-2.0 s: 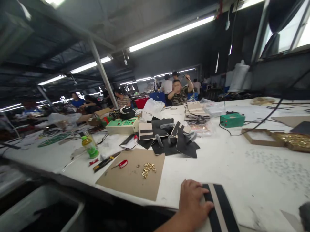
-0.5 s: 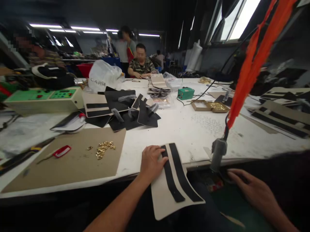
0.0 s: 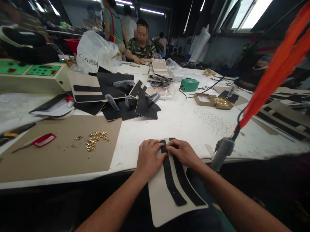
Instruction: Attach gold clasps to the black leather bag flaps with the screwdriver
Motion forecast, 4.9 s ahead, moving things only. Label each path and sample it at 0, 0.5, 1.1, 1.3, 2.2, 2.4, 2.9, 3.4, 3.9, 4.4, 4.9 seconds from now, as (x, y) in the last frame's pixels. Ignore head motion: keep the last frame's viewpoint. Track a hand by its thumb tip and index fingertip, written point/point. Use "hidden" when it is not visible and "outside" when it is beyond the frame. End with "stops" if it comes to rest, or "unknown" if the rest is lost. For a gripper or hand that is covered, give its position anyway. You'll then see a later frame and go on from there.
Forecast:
gray electric screwdriver: (222, 153) (222, 153) (222, 153) (222, 153) (222, 147) (203, 131) (182, 125) (180, 126) (179, 124) (211, 131) (228, 155)
right hand: (168, 148)/(168, 150) (164, 147)/(164, 150) (164, 147)/(165, 149) (165, 145)/(166, 149) (207, 144)/(208, 147) (185, 132)/(189, 138) (165, 129)/(171, 133) (162, 132)/(168, 135) (160, 132)/(165, 136) (193, 134)/(193, 133) (222, 175)/(235, 160)

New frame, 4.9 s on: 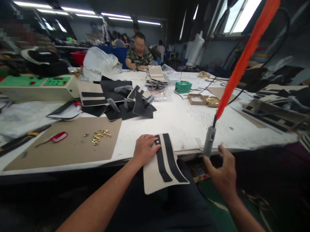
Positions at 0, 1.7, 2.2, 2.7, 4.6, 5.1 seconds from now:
black and beige leather bag flap with wrapped handle: (163, 164) (126, 183) (126, 185) (126, 187) hidden hidden
left hand: (160, 146)/(160, 140) (111, 183)/(114, 179) unknown
right hand: (204, 159)/(215, 147) (109, 138)/(110, 139) (113, 140)/(106, 139) (111, 139)/(111, 140) unknown

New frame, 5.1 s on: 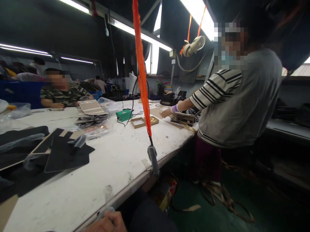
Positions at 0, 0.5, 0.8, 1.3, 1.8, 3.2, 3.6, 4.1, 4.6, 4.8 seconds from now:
black and beige leather bag flap with wrapped handle: hidden outside outside outside outside outside outside outside outside (91, 226)

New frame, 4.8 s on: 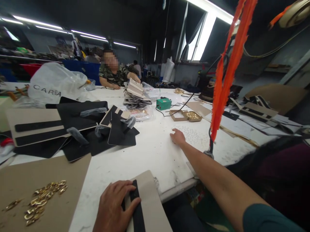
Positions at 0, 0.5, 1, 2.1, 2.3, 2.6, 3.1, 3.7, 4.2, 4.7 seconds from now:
black and beige leather bag flap with wrapped handle: (144, 209) (147, 223) outside outside outside outside outside outside outside outside
gray electric screwdriver: (208, 155) (208, 155) (208, 155) (208, 155) (208, 155) (208, 155) (208, 155) (208, 168) (154, 164) (150, 167)
left hand: (137, 197)/(134, 190) (136, 199)/(135, 191) (138, 204)/(136, 196) (138, 203)/(136, 196) (139, 204)/(137, 196) (140, 203)/(137, 194) (139, 201)/(139, 192) stops
right hand: (170, 133)/(173, 131) (171, 137)/(170, 139) (167, 138)/(168, 140) (137, 199)/(136, 204) (138, 199)/(138, 202) (138, 196)/(140, 198) (184, 192)/(186, 185) (192, 171)/(193, 173) (127, 180)/(137, 183) (125, 185)/(133, 186)

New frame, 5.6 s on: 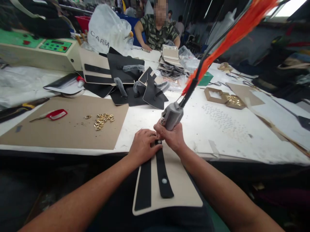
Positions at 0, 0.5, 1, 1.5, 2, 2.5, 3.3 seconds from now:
black and beige leather bag flap with wrapped handle: (162, 177) (167, 177) (181, 164) (196, 187) (178, 165) (173, 164) (166, 166)
gray electric screwdriver: (171, 118) (209, 143) (219, 150) stops
gold clasp: hidden hidden (162, 134) (175, 167) (175, 160) (168, 163) hidden
left hand: (161, 144)/(161, 139) (161, 145)/(162, 139) (160, 142)/(162, 141) (171, 160)/(173, 154) (172, 156)/(170, 152) (166, 156)/(166, 151) (153, 158)/(159, 157)
right hand: (155, 124)/(160, 128) (204, 154)/(212, 143) (193, 148)/(186, 150) (197, 145)/(196, 139) (176, 163)/(175, 162) (173, 168)/(167, 165) (159, 140)/(158, 137)

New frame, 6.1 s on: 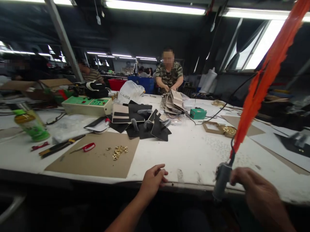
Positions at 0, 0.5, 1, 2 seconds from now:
black and beige leather bag flap with wrapped handle: (160, 128) (158, 130) (138, 190) (134, 210)
left hand: (166, 170)/(165, 166) (158, 167)/(159, 167) (124, 175)/(134, 174) (125, 195)/(128, 192)
right hand: (237, 168)/(235, 181) (164, 120)/(165, 123) (155, 198)/(154, 196) (126, 151)/(127, 153)

